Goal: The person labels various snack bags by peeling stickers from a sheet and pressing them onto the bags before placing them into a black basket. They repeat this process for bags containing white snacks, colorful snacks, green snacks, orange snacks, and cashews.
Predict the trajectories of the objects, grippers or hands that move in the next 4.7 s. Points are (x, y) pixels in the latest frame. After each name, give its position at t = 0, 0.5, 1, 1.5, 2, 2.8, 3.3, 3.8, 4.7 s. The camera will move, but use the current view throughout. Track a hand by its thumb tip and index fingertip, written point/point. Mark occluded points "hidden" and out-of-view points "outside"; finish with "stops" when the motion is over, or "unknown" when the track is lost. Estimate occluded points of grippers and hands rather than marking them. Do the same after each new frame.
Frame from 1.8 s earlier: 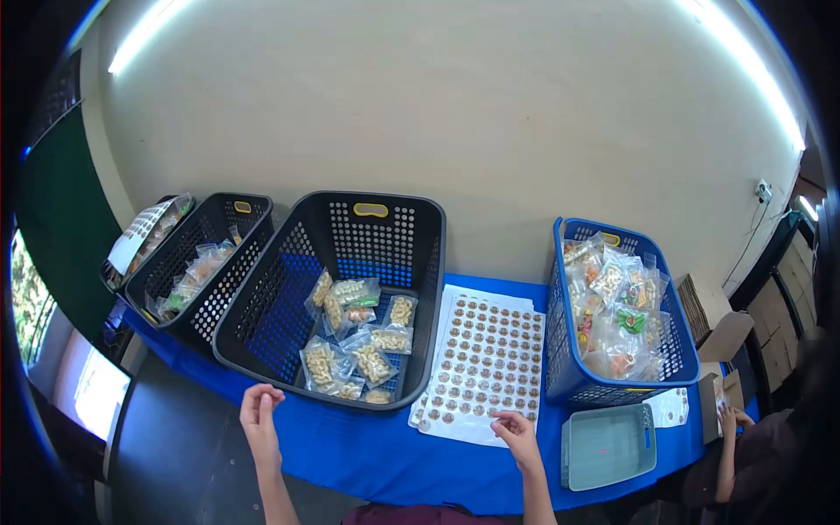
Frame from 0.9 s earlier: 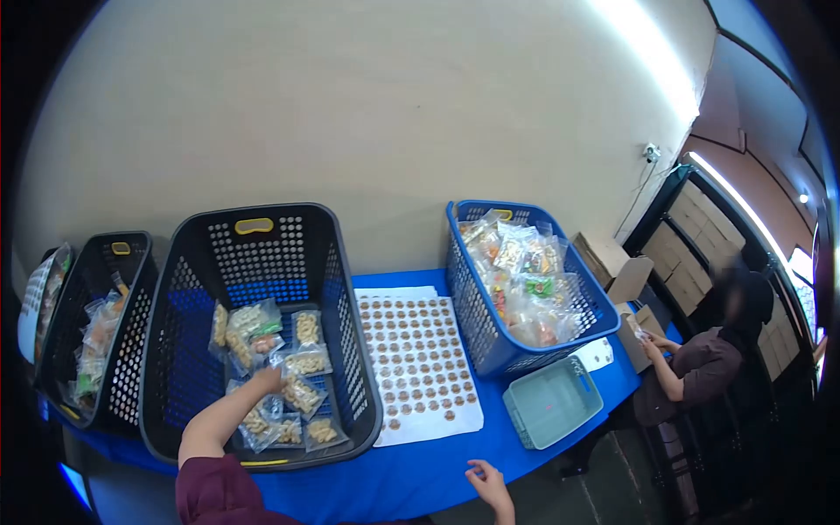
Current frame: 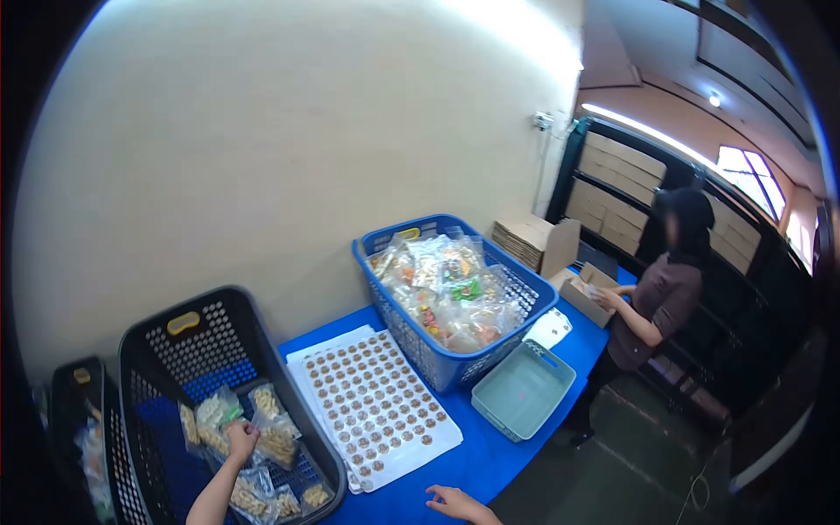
clear bag of cashews: (274, 444) (347, 377) (472, 433) (300, 456) (228, 453) (258, 453) (467, 432) (529, 418) (549, 402)
round brown sticker: (378, 466) (378, 466) (378, 466) (378, 466) (377, 465) (424, 444) (476, 439) (496, 440) (498, 426)
left hand: (259, 434)/(252, 434) (247, 382)/(251, 381) (422, 459)/(397, 437) (276, 499)/(275, 492) (246, 487)/(250, 485) (241, 501)/(233, 489) (445, 463)/(436, 456) (482, 447)/(477, 445) (494, 437)/(485, 429)
right hand: (427, 502)/(428, 491) (452, 471)/(446, 466) (477, 460)/(459, 460) (389, 463)/(385, 458) (382, 475)/(379, 462) (429, 438)/(426, 436) (479, 432)/(474, 426) (499, 433)/(495, 419) (512, 420)/(498, 408)

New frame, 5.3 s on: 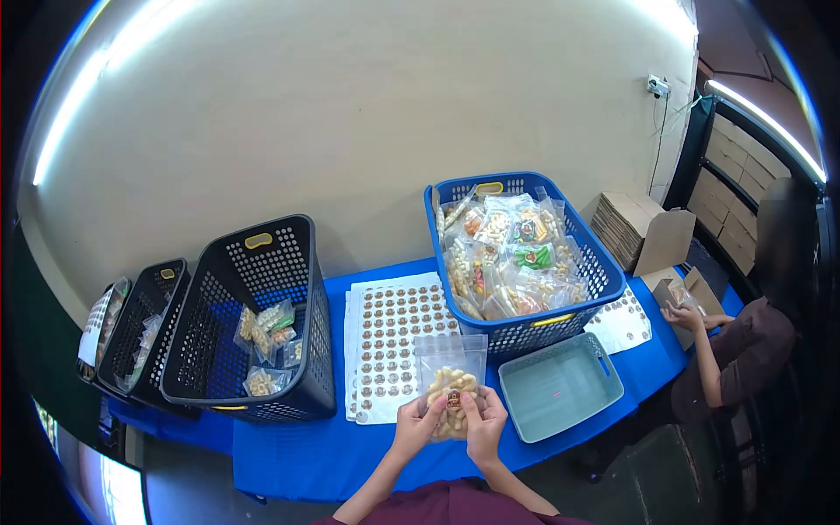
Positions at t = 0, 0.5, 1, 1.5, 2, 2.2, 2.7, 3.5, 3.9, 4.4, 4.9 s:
clear bag of cashews: (450, 388) (442, 395) (441, 406) (438, 409) (468, 412) (489, 414) (503, 412) (491, 407) (494, 408) (482, 405) (486, 407)
round brown sticker: (454, 398) (443, 406) (439, 415) (440, 419) (470, 424) (486, 425) (501, 423) (490, 418) (491, 417) (480, 415) (483, 417)
left hand: (442, 401)/(447, 401) (436, 404)/(440, 400) (425, 406)/(430, 421) (417, 410)/(426, 425) (461, 423)/(463, 415) (483, 420)/(484, 413) (494, 418)/(496, 414) (487, 427)/(485, 413) (485, 420)/(486, 416) (467, 410)/(473, 408) (463, 401)/(466, 403)
right hand: (465, 396)/(468, 387) (448, 400)/(448, 396) (441, 406)/(446, 394) (448, 403)/(445, 401) (480, 416)/(475, 401) (495, 422)/(491, 409) (500, 434)/(506, 410) (493, 413)/(493, 404) (497, 411)/(496, 404) (479, 421)/(480, 404) (490, 424)/(488, 408)

